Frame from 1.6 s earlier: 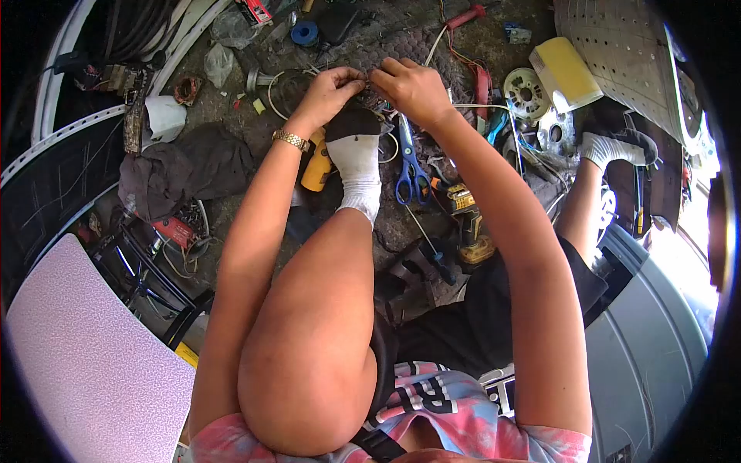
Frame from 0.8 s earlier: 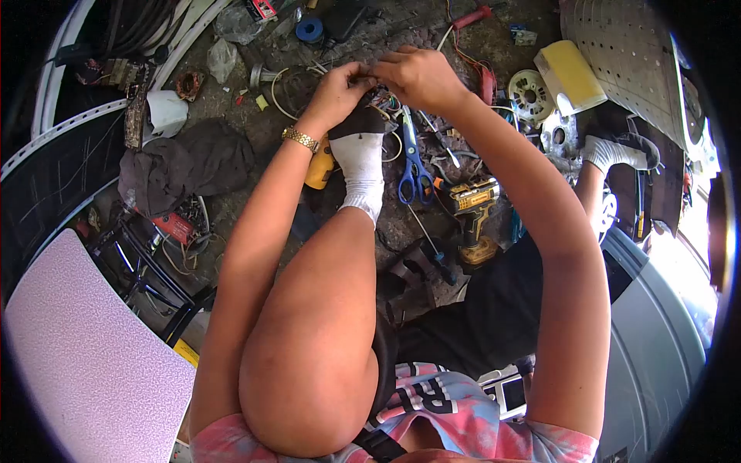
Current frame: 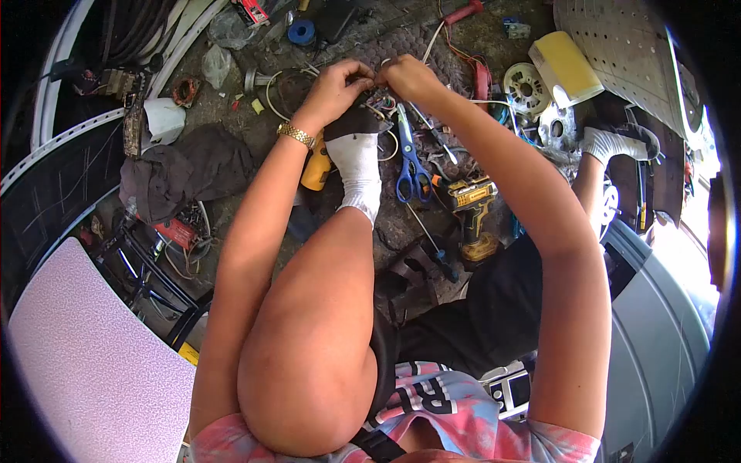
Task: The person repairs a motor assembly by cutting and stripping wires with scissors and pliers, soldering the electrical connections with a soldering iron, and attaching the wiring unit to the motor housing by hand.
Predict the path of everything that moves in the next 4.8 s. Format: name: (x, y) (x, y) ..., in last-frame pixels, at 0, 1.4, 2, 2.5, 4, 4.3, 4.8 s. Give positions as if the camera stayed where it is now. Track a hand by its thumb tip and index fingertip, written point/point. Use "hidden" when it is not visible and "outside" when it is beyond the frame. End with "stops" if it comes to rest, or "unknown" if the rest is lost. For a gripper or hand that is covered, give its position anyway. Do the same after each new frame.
red-handled soldering iron: (463, 12) (463, 12) (463, 12) (463, 12) (463, 12) (463, 12) (492, 18)
left hand: (370, 79)/(370, 75) (363, 97)/(361, 91) (366, 90)/(364, 81) (372, 90)/(369, 83) (365, 102)/(359, 99) (363, 93)/(358, 88) (359, 93)/(359, 89)
right hand: (384, 85)/(377, 79) (376, 96)/(375, 85) (384, 92)/(372, 81) (373, 114)/(381, 108) (386, 116)/(386, 113) (467, 26)/(478, 38) (481, 20)/(488, 21)

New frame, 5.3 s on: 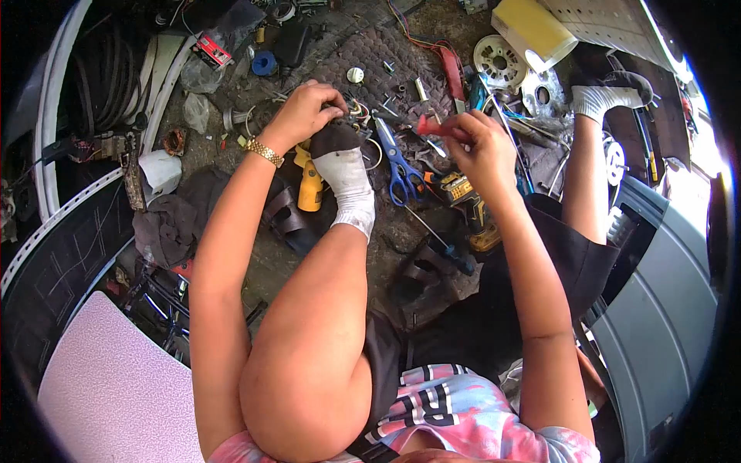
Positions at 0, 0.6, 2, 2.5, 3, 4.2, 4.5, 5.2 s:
red-handled soldering iron: (431, 126) (407, 127) (362, 135) (373, 136) (371, 138) outside outside outside
motor assembly with wires: (351, 111) (347, 113) (347, 113) (347, 113) (348, 113) (337, 109) (337, 111) (338, 123)
left hand: (338, 110)/(339, 106) (331, 113)/(334, 107) (335, 113)/(334, 108) (336, 113)/(334, 109) (335, 112)/(334, 110) (320, 114)/(320, 100) (322, 116)/(322, 105) (333, 142)/(325, 144)
right hand: (452, 137)/(452, 126) (428, 139)/(429, 130) (395, 139)/(392, 135) (414, 148)/(413, 143) (410, 149)/(409, 143) outside (363, 39)/(364, 28) (404, 192)/(410, 156)

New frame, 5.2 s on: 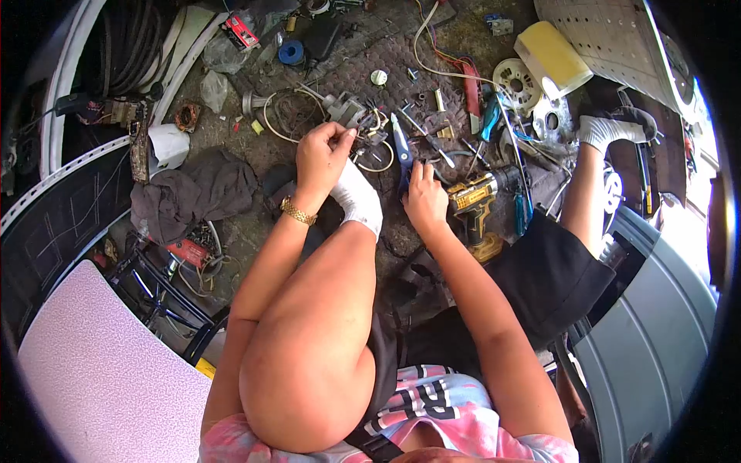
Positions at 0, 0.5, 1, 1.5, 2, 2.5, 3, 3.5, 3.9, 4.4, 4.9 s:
blue-handled scissors: (405, 160) (401, 172) (383, 92) (348, 98) (439, 106) stops
orange and black pliers: (429, 185) (429, 185) (429, 185) (429, 185) (429, 185) (426, 187) (410, 181) (403, 141) (406, 140) (409, 137) (412, 103)
motor assembly with wires: (360, 120) (355, 119) (355, 115) (346, 118) (357, 122) (360, 123) (357, 121) (351, 120) (354, 120) (355, 119) (344, 117)
left hand: (353, 138)/(344, 139) (349, 141)/(343, 146) (365, 136)/(364, 129) (370, 143)/(373, 140) (370, 147)/(375, 143) (369, 141)/(376, 142) (371, 145)/(377, 148) (368, 146)/(375, 152) (369, 145)/(375, 154) (369, 141)/(372, 156) (358, 132)/(357, 149)
right hand: (410, 197)/(421, 163) (392, 213)/(396, 177) (374, 129)/(383, 101) (381, 126)/(376, 102) (459, 140)/(460, 111) (427, 184)/(430, 177) (416, 172)/(397, 168) (427, 151)/(409, 133) (430, 149)/(409, 130) (419, 143)/(403, 123) (404, 118)/(387, 106)

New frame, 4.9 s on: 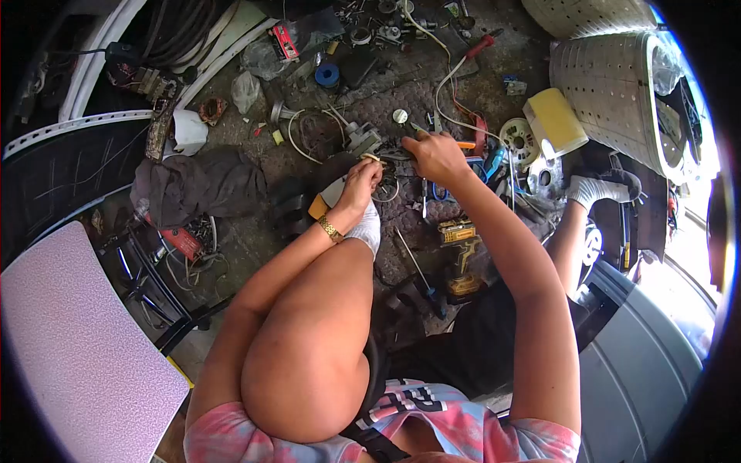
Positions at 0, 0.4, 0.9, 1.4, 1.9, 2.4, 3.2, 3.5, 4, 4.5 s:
blue-handled scissors: (454, 162) (454, 162) (454, 162) (454, 162) (466, 196) (433, 250) (441, 263) (446, 268) (451, 268) (457, 278)
orange and black pliers: (433, 146) (426, 146) (442, 156) (402, 240) stops
motor assembly with wires: (367, 146) (367, 143) (371, 146) (382, 160) (381, 163) (377, 161) (381, 163) (379, 161) stops
left hand: (377, 162)/(372, 178) (369, 158)/(368, 172) (366, 149)/(369, 164) (374, 162)/(378, 166) (380, 182)/(380, 180) (380, 187)/(382, 184) (380, 192)/(385, 189) (378, 192)/(383, 188) stops
right hand: (417, 157)/(405, 144) (410, 151)/(404, 144) (408, 157)/(409, 152) (432, 202)/(438, 190) (447, 201)/(462, 180) (416, 244)/(429, 209) (407, 245)/(419, 208) stops

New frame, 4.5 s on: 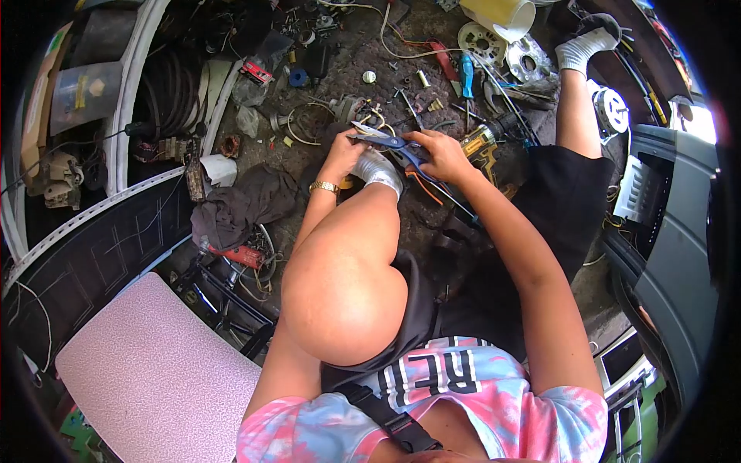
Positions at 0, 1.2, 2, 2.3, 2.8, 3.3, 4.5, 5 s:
blue-handled scissors: (394, 144) (459, 94) stops
orange and black pliers: (417, 177) (417, 177) (417, 177) (417, 177) (417, 177) (411, 170) (381, 136) (373, 128)
left hand: (369, 145)/(375, 135) (370, 122)/(379, 127) (358, 126)/(362, 136) (359, 124)/(354, 123) (352, 119)/(359, 132) (357, 121)/(363, 133) (349, 118)/(354, 130) (346, 122)/(353, 132)
right hand: (410, 170)/(407, 136) (377, 133)/(373, 120) (363, 127)/(359, 116) (363, 119)/(363, 110) (449, 97)/(452, 89) (421, 186)/(420, 166) (391, 150)/(388, 127) (385, 139)/(382, 124)

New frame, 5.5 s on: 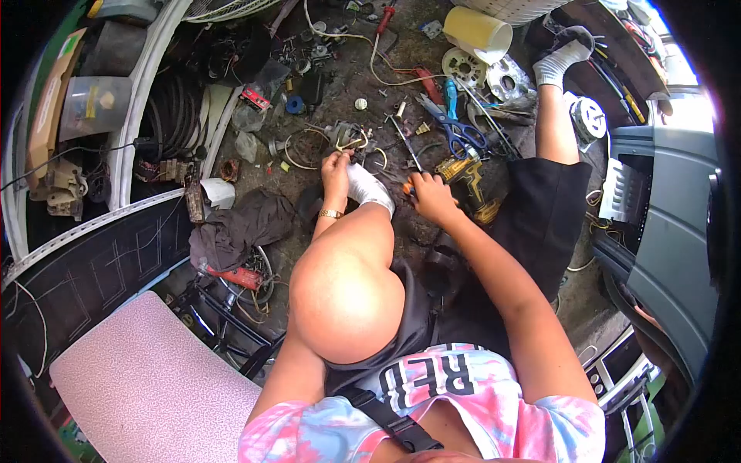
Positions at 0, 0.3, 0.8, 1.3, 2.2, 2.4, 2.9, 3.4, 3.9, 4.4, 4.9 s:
blue-handled scissors: (453, 128) (453, 128) (453, 128) (453, 128) (453, 128) (453, 128) (453, 128) (437, 116) (390, 138) (382, 139) (376, 140)
orange and black pliers: (411, 189) (426, 200) stops
left hand: (344, 153)/(352, 153) (350, 155)/(359, 151) (351, 162)/(352, 169) (356, 163)/(353, 168) (355, 159)/(352, 165) (359, 156)/(355, 164) (357, 148)/(362, 161) (355, 144)/(351, 139) stops
right hand: (409, 200)/(410, 181) (363, 169)/(366, 151) (359, 161)/(358, 159) (360, 165)/(355, 162) (366, 153)/(363, 148) (363, 157)/(362, 152) (367, 152)/(366, 150) (453, 134)/(451, 120) (410, 171)/(408, 133) (409, 164)/(393, 135) (399, 167)/(386, 137)

